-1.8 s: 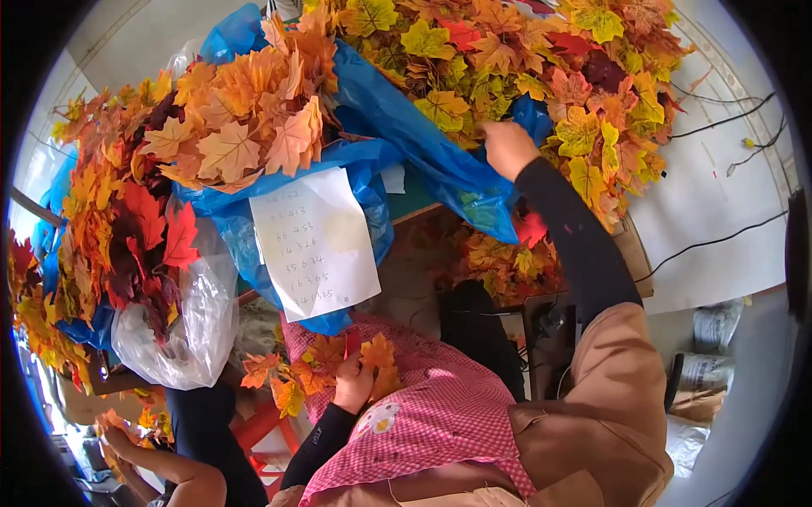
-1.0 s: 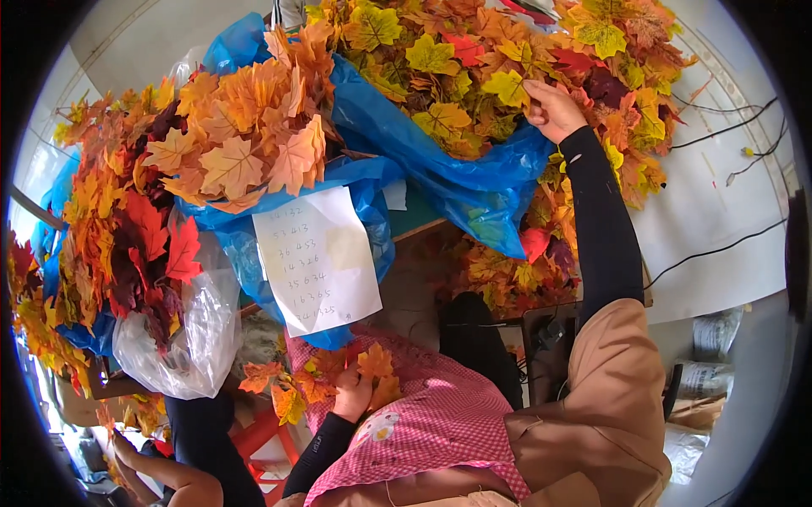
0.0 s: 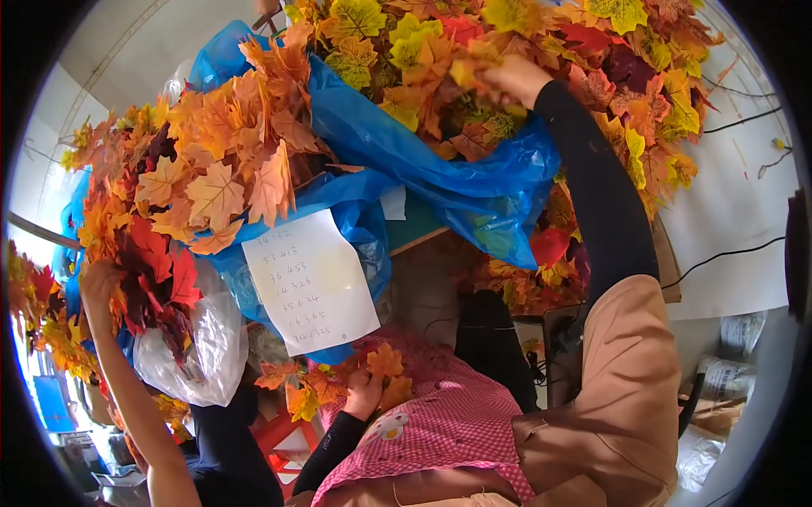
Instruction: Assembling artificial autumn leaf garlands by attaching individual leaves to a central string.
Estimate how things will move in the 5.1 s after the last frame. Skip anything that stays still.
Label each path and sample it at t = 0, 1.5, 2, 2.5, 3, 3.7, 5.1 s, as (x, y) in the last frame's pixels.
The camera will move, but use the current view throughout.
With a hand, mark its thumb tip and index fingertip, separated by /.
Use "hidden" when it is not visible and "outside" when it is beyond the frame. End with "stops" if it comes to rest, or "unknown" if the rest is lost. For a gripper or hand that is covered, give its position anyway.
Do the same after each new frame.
artificial autumn leaf sprig: (335, 380) (332, 381) (333, 380) (334, 381) (335, 382) (330, 386) (320, 406)
orange maple leaf: hidden hidden hidden hidden (461, 121) (466, 131) (386, 407)
left hand: (380, 368)/(384, 364) (380, 366)/(384, 361) (379, 367)/(383, 362) (377, 367)/(384, 364) (381, 369)/(385, 360) (375, 370)/(380, 361) (351, 381)/(349, 375)
right hand: (477, 78)/(473, 81) (496, 54)/(515, 52) (523, 74)/(530, 75) (468, 84)/(460, 68) (483, 62)/(480, 68) (473, 99)/(481, 97) (383, 385)/(378, 381)

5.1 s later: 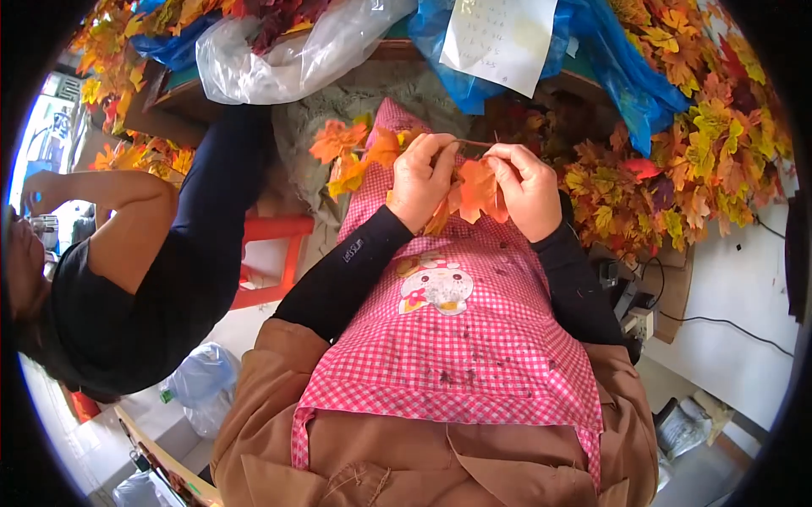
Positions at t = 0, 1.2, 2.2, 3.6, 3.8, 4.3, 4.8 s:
orange maple leaf: (477, 190) (471, 198) (473, 196) (478, 195) (463, 227) (477, 203) (478, 207)
left hand: (452, 148)/(453, 143) (459, 151)/(460, 147) (455, 149)/(461, 147) (468, 182)/(463, 160) (459, 161)/(467, 160) stops
right hand: (494, 161)/(492, 154) (481, 159)/(479, 151) (484, 158)/(482, 146) (493, 172)/(487, 163) (461, 208)/(454, 200) (481, 163)/(477, 154) (479, 161)/(475, 153)

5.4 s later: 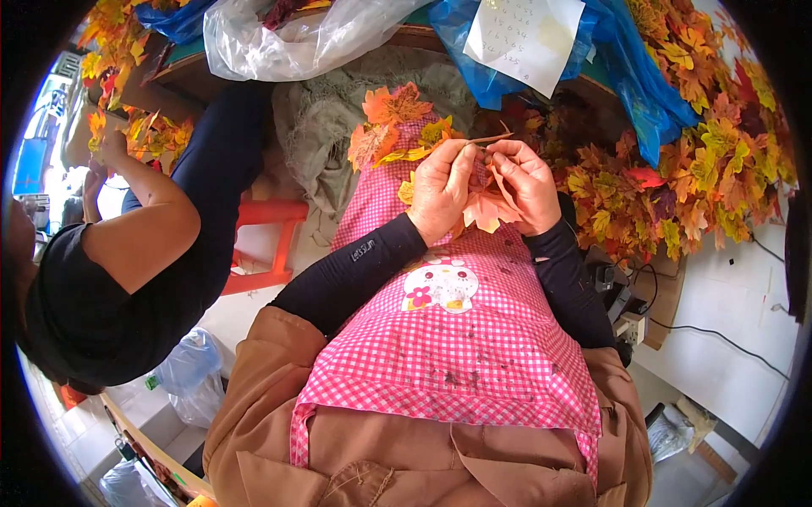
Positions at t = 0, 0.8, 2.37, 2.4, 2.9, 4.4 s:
artificial autumn leaf sprig: (414, 147) (414, 146) (419, 139) (419, 139) (389, 153) (397, 148)
orange maple leaf: (490, 200) (490, 200) (478, 199) (476, 199) (463, 190) (454, 215)
left hand: (472, 153)/(479, 153) (473, 155)/(476, 154) (465, 178)/(469, 169) (463, 175)/(469, 164) (427, 158)/(447, 137) (455, 172)/(453, 169)
right hand: (500, 156)/(492, 147) (499, 155)/(494, 145) (486, 167)/(487, 155) (490, 164)/(489, 155) (507, 128)/(489, 127) (636, 24)/(652, 14)

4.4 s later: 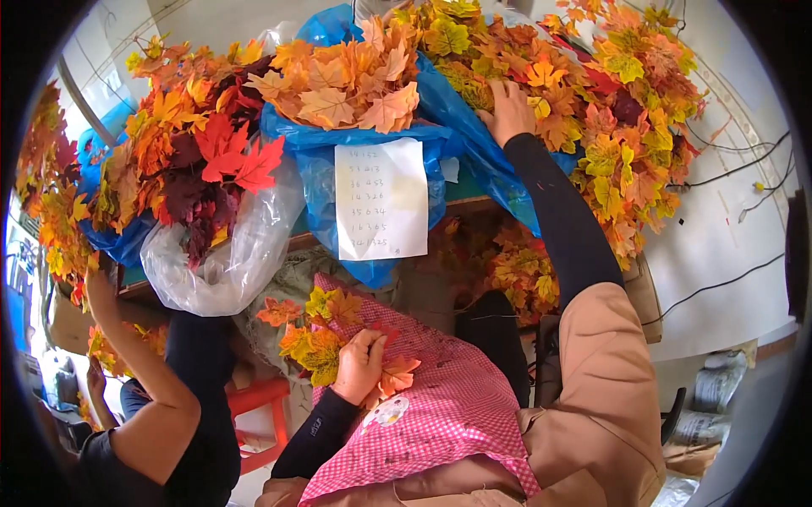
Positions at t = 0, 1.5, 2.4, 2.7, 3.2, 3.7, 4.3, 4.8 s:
orange maple leaf: (396, 374) (395, 377) (399, 369) (407, 354) (405, 357) (406, 355) (408, 356) (410, 364)
yellow-green veined leaf: hidden (522, 143) (443, 285) (421, 315) (420, 324) (418, 323) (415, 328) (412, 335)
left hand: (382, 340)/(380, 338) (385, 341)/(382, 340) (384, 338)/(384, 328) (388, 318)/(389, 310) (388, 320)/(390, 315) (388, 320)/(391, 315) (390, 325)/(391, 320) (389, 330)/(388, 326)
right hand: (484, 104)/(494, 83) (532, 127)/(536, 128) (439, 253)/(437, 245) (409, 289)/(404, 286) (401, 299)/(397, 295) (402, 298)/(397, 296) (401, 311)/(395, 305) (396, 315)/(392, 311)

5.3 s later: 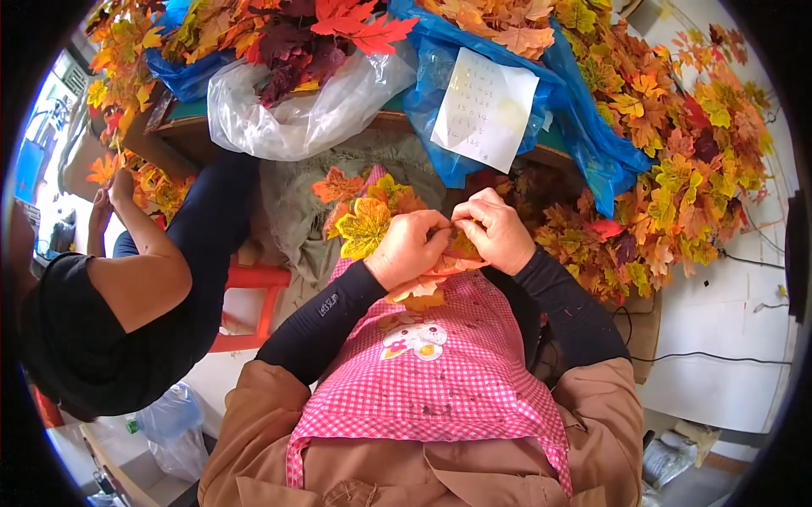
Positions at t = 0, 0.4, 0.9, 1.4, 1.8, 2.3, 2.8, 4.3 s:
orange maple leaf: (448, 267) (445, 265) (439, 251) (439, 257) (437, 260) (438, 258) (445, 260) hidden
yellow-green veined leaf: (464, 243) (461, 244) (463, 218) (456, 220) (457, 257) (460, 262) (461, 268) (401, 268)
left hand: (447, 233)/(446, 229) (445, 231)/(445, 229) (436, 219)/(440, 214) (428, 216)/(437, 221) (431, 227)/(439, 230) (432, 234)/(435, 233) (435, 242)/(437, 240) (393, 223)/(396, 218)
right hand: (463, 222)/(461, 217) (460, 222)/(457, 214) (462, 243)/(454, 229) (459, 243)/(451, 226) (460, 237)/(457, 225) (454, 237)/(451, 227) (452, 236)/(449, 229) (426, 234)/(426, 221)

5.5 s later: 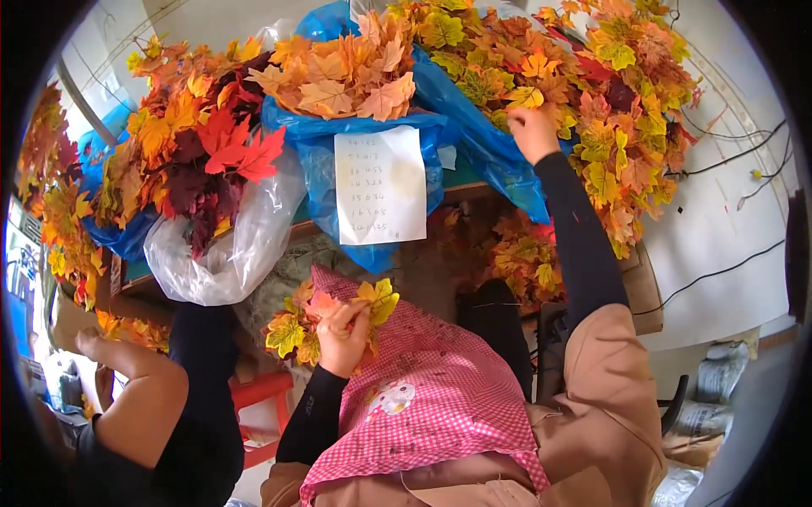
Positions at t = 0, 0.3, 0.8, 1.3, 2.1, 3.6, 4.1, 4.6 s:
yellow-green veined leaf: (377, 300) (382, 314) (386, 318) (384, 320) (388, 319) (390, 311) (381, 302) (373, 292)
yellow-green maple leaf: hidden (491, 84) (491, 84) (492, 102) (465, 212) (411, 312) (402, 323) (369, 331)
left hand: (363, 312)/(363, 304) (370, 328)/(369, 320) (373, 331)/(373, 324) (370, 334)/(370, 327) (375, 330)/(374, 320) (374, 309)/(373, 302) (375, 314)/(373, 306) (357, 310)/(357, 300)
right hand: (508, 119)/(507, 118) (499, 115)/(502, 115) (525, 115)/(524, 105) (507, 132)/(506, 127) (468, 184)/(469, 176) (393, 287)/(388, 283) (391, 297)/(383, 296) (383, 333)/(374, 314)

